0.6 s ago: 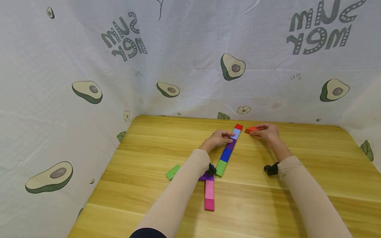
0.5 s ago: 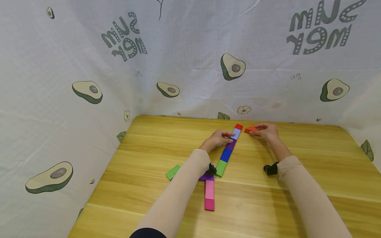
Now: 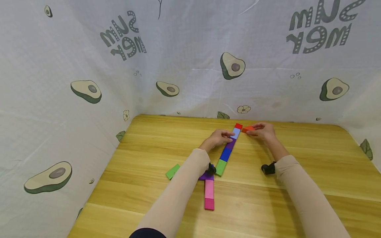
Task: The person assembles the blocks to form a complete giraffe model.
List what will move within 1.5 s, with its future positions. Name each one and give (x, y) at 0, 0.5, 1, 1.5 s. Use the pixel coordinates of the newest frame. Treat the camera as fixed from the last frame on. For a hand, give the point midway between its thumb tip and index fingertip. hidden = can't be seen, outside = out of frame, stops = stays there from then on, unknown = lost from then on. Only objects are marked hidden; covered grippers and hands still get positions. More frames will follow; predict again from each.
right hand: (258, 129) (257, 129) (257, 130) (264, 124)

